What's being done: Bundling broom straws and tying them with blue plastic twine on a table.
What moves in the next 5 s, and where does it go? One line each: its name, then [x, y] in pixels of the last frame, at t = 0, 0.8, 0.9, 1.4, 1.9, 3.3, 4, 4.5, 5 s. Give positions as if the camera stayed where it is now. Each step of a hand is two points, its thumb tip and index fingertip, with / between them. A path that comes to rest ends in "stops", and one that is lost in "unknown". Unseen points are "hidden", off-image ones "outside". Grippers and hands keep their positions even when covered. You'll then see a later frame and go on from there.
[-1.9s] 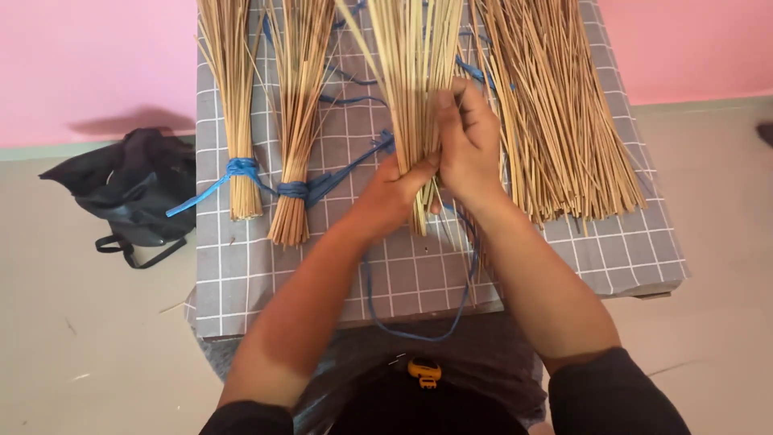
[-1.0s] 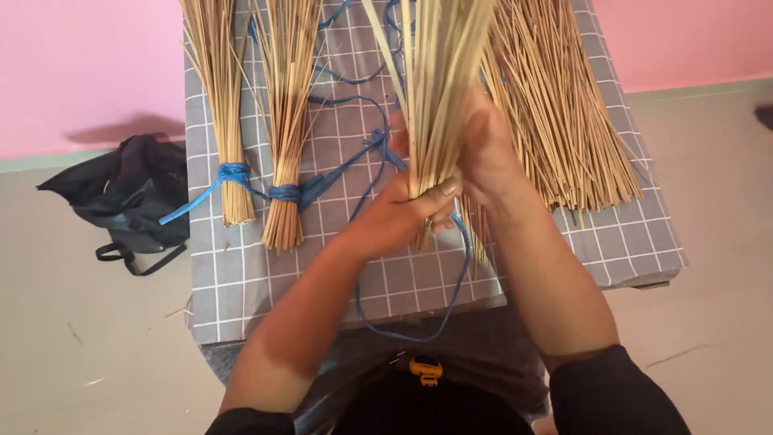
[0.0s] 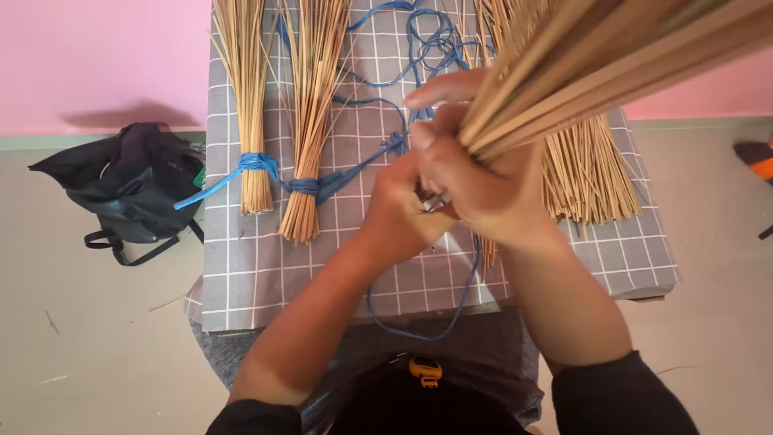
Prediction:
untied bundle of broom straws: [531, 97] [471, 88] [462, 86] [461, 86] [466, 92] [411, 94] [439, 97] [494, 108] [429, 91]
left hand: [463, 199]/[438, 193] [442, 178]/[448, 162] [441, 182]/[451, 159] [463, 161]/[450, 171] [461, 160]/[446, 171] [451, 170]/[432, 171] [465, 176]/[461, 154] [448, 192]/[453, 188] [450, 156]/[442, 168]
right hand: [418, 128]/[413, 107] [399, 139]/[412, 100] [401, 148]/[428, 90] [532, 133]/[554, 139] [544, 125]/[550, 130] [454, 127]/[460, 122] [466, 132]/[454, 103] [423, 182]/[426, 136] [536, 109]/[562, 118]

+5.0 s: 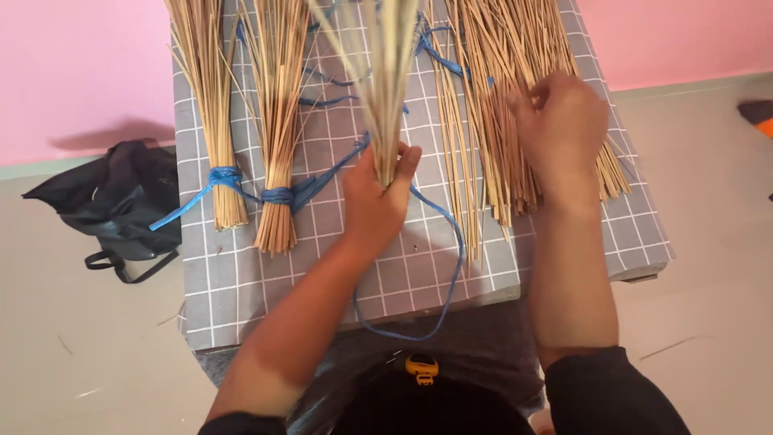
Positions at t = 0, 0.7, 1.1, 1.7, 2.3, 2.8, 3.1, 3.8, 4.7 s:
untied bundle of broom straws: [386, 87] [382, 84] [399, 91] [409, 90] [466, 110] [519, 119] [386, 102] [422, 88] [370, 84]
left hand: [415, 152]/[410, 165] [409, 146]/[407, 167] [428, 154]/[434, 170] [429, 168]/[429, 157] [459, 194]/[454, 150] [436, 210]/[429, 190] [420, 170]/[409, 196] [418, 161]/[412, 170] [400, 148]/[404, 156]
right hand: [508, 93]/[535, 99] [538, 84]/[540, 83] [444, 134]/[445, 128] [417, 151]/[427, 134] [417, 203]/[404, 134] [436, 150]/[435, 109] [508, 76]/[511, 71] [511, 119]/[524, 100] [538, 163]/[512, 161]

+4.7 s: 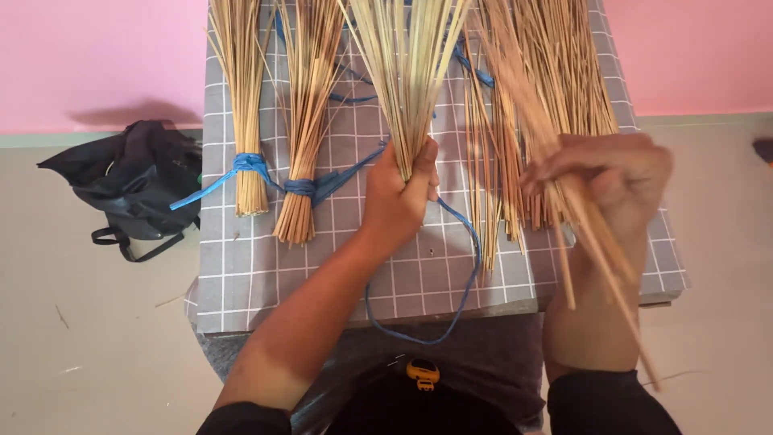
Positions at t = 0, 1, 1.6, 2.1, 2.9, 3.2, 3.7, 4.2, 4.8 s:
untied bundle of broom straws: [408, 82] [430, 90] [504, 100] [546, 91] [498, 97] [499, 93] [438, 83] [437, 84] [456, 100]
left hand: [431, 148]/[433, 157] [448, 160]/[456, 141] [470, 202]/[471, 198] [465, 203]/[435, 188] [443, 186]/[448, 135] [453, 190]/[435, 168] [449, 158]/[445, 151] [440, 146]/[436, 169] [467, 176]/[461, 186]
right hand: [574, 174]/[546, 170] [451, 162]/[444, 160] [468, 162]/[545, 80] [417, 139]/[429, 99] [389, 155]/[399, 125] [387, 131]/[400, 102] [540, 77]/[548, 73] [548, 124]/[554, 126] [471, 132]/[478, 110]

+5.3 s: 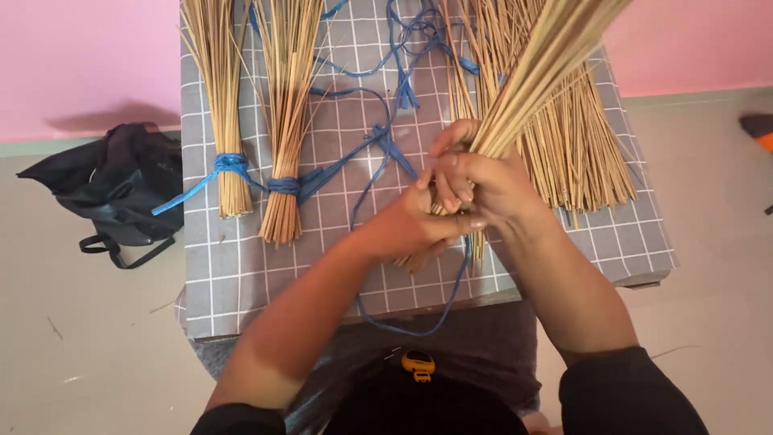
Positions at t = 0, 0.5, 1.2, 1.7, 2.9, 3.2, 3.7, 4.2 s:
untied bundle of broom straws: [513, 106] [411, 89] [404, 81] [407, 86] [534, 107] [483, 107] [361, 87] [438, 95]
left hand: [474, 234]/[464, 219] [436, 165]/[435, 178] [430, 155]/[428, 174] [440, 145]/[446, 161] [480, 226]/[462, 228] [472, 206]/[464, 207] [430, 154]/[421, 155] [445, 163]/[434, 175]
right hand: [441, 161]/[427, 145] [522, 81]/[529, 96] [502, 123]/[509, 128] [425, 147]/[430, 162] [462, 134]/[452, 134] [551, 114]/[469, 75] [448, 144]/[470, 138] [451, 166]/[465, 133]

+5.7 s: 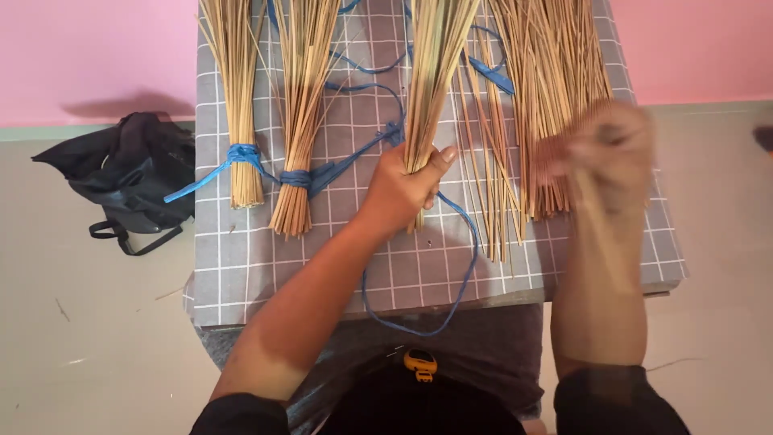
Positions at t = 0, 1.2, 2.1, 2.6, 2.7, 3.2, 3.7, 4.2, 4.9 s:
untied bundle of broom straws: [426, 85] [413, 88] [423, 91] [422, 88] [424, 84] [430, 92] [448, 97] [418, 87] [415, 81]
left hand: [450, 154]/[433, 178] [447, 143]/[447, 161] [453, 163]/[450, 162] [453, 163]/[449, 162] [453, 163]/[449, 161] [456, 165]/[460, 169] [467, 182]/[470, 168] [443, 161]/[446, 152] [437, 144]/[436, 143]
right hand: [551, 147]/[562, 138] [481, 120]/[479, 102] [481, 168]/[479, 127] [509, 135]/[495, 137] [525, 130]/[512, 135] [477, 133]/[504, 67] [454, 146]/[485, 73] [486, 120]/[482, 97] [443, 175]/[440, 171]

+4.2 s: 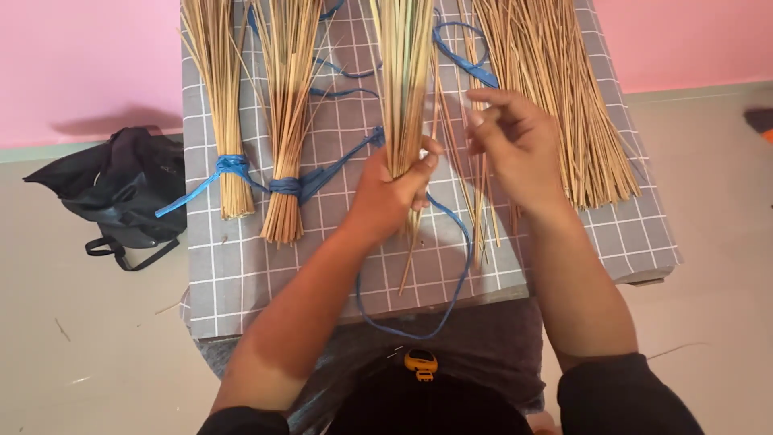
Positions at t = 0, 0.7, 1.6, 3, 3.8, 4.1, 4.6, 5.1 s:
untied bundle of broom straws: [405, 87] [401, 81] [413, 86] [554, 86] [533, 100] [486, 94] [471, 92] [454, 86]
left hand: [433, 159]/[436, 151] [426, 143]/[426, 142] [438, 156]/[440, 149] [466, 211]/[450, 177] [442, 190]/[423, 189] [448, 189]/[445, 165] [453, 183]/[449, 168] [449, 167]/[444, 163]
right hand: [474, 117]/[469, 94] [435, 173]/[432, 169] [490, 124]/[477, 101] [433, 124]/[442, 110] [403, 141]/[413, 118] [398, 139]/[410, 127] [396, 143]/[400, 119] [391, 146]/[402, 151]

